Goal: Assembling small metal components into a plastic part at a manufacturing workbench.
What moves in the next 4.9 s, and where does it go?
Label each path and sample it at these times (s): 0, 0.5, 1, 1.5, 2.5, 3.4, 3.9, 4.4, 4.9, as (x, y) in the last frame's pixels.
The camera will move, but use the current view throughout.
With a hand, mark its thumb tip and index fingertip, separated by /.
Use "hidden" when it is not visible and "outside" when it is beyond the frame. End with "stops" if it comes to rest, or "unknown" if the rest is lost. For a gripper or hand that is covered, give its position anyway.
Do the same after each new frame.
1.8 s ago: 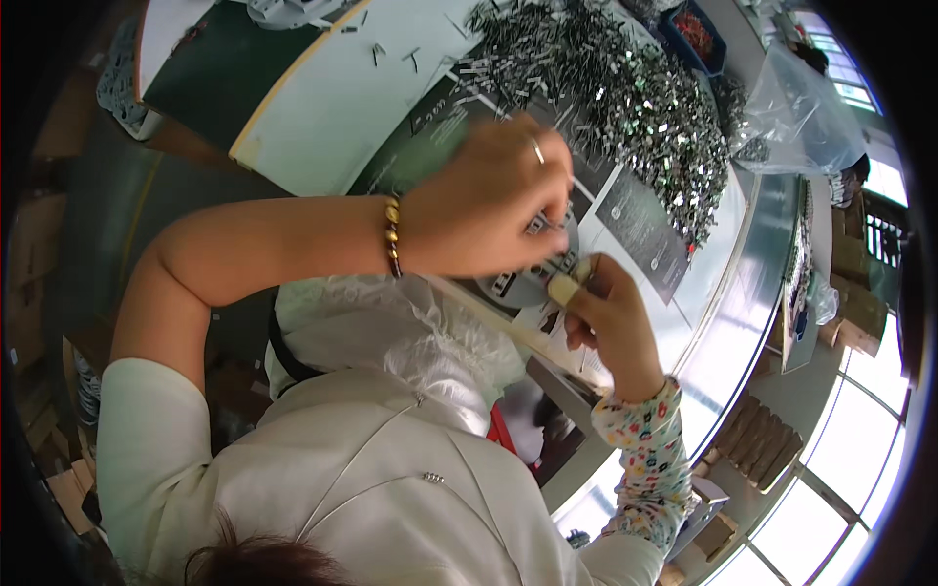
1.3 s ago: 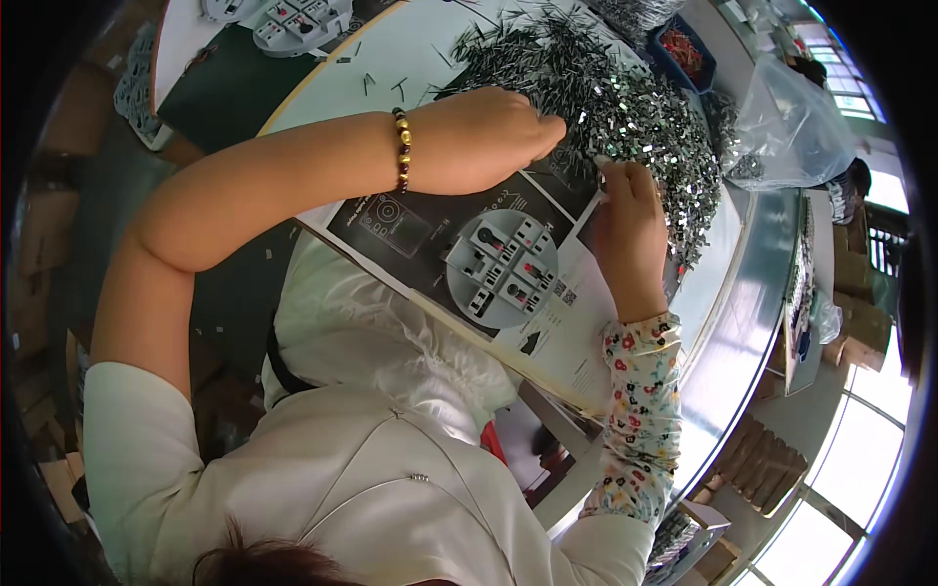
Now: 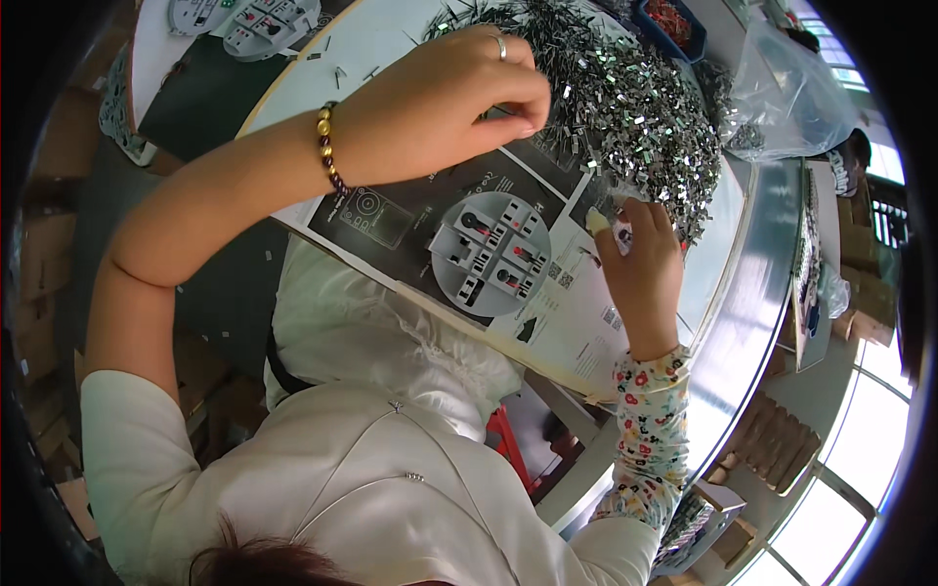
small thin screwdriver: (623, 236) (644, 250) (633, 306) (600, 306) (529, 306) (535, 308) (570, 309) (550, 299) (536, 315)
left hand: (512, 125)/(515, 129) (506, 240)/(516, 237) (500, 261)/(507, 264) (501, 262)/(504, 267) (504, 252)/(503, 256) (511, 264)/(506, 265) (507, 266)/(502, 265) (491, 307)/(507, 281) (483, 313)/(507, 287)
right hand: (616, 235)/(614, 206) (621, 246)/(627, 220) (611, 306)/(610, 280) (581, 325)/(577, 309) (548, 276)/(540, 265) (549, 274)/(542, 265) (550, 299)/(548, 278) (558, 307)/(544, 283) (547, 297)/(543, 280)

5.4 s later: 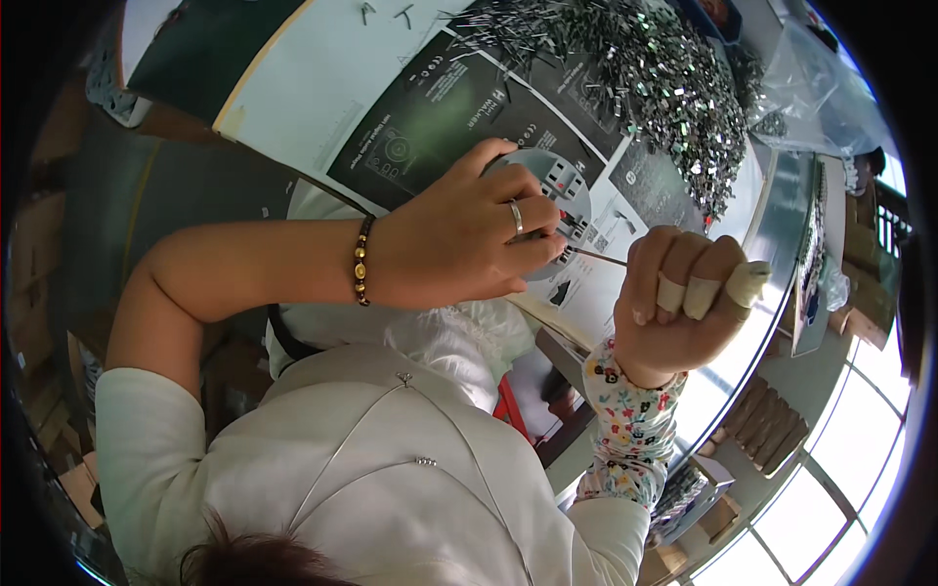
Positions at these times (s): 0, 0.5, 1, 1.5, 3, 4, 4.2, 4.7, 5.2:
round grey plastic socket plate: (533, 209) (536, 210) (537, 212) (650, 209) (792, 201) stops
round grey plastic socket plate: outside outside outside outside outside (522, 216) stops
small thin screwdriver: (616, 261) (587, 251) (580, 271) hidden (676, 291) (546, 316) (548, 315) (578, 298) (603, 280)
left hand: (514, 269)/(554, 243) (512, 273)/(557, 244) (513, 264)/(559, 242) (597, 299)/(645, 264) (581, 218)/(617, 207) (550, 233)/(549, 233) (539, 234)/(535, 231) (541, 224)/(535, 223) (543, 224)/(541, 225)
right hand: (752, 272)/(700, 315) (704, 224)/(657, 298) (697, 309)/(636, 344) (701, 286)/(692, 249) (628, 252)/(647, 225) (543, 303)/(541, 281) (544, 307)/(543, 282) (577, 294)/(574, 274) (572, 257)/(579, 248)

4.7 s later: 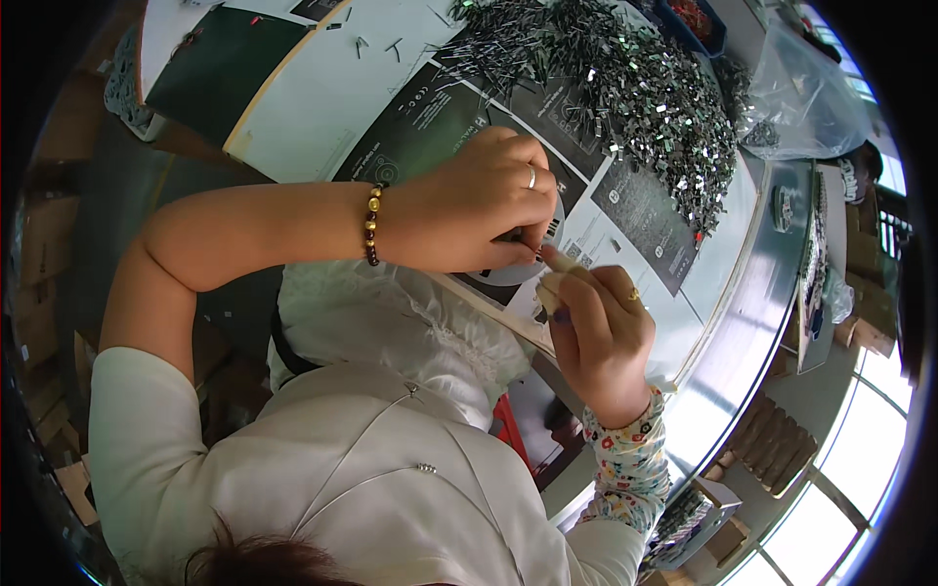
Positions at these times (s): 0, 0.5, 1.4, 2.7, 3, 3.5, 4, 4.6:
small thin screwdriver: (560, 315) (586, 297) (573, 283) (655, 302) (634, 270) (633, 290) (667, 297) (634, 303)
left hand: (524, 245)/(516, 243) (526, 245)/(522, 245) (522, 245)/(519, 243) (590, 126)/(594, 127) (552, 131)/(558, 132) (522, 232)/(537, 227) (504, 226)/(516, 232) (512, 233)/(518, 236)
right hand: (561, 312)/(554, 290) (556, 276)/(562, 267) (563, 274)/(554, 260) (633, 294)/(637, 276) (636, 260)/(632, 241) (638, 273)/(633, 250) (643, 286)/(650, 265) (611, 304)/(613, 285)

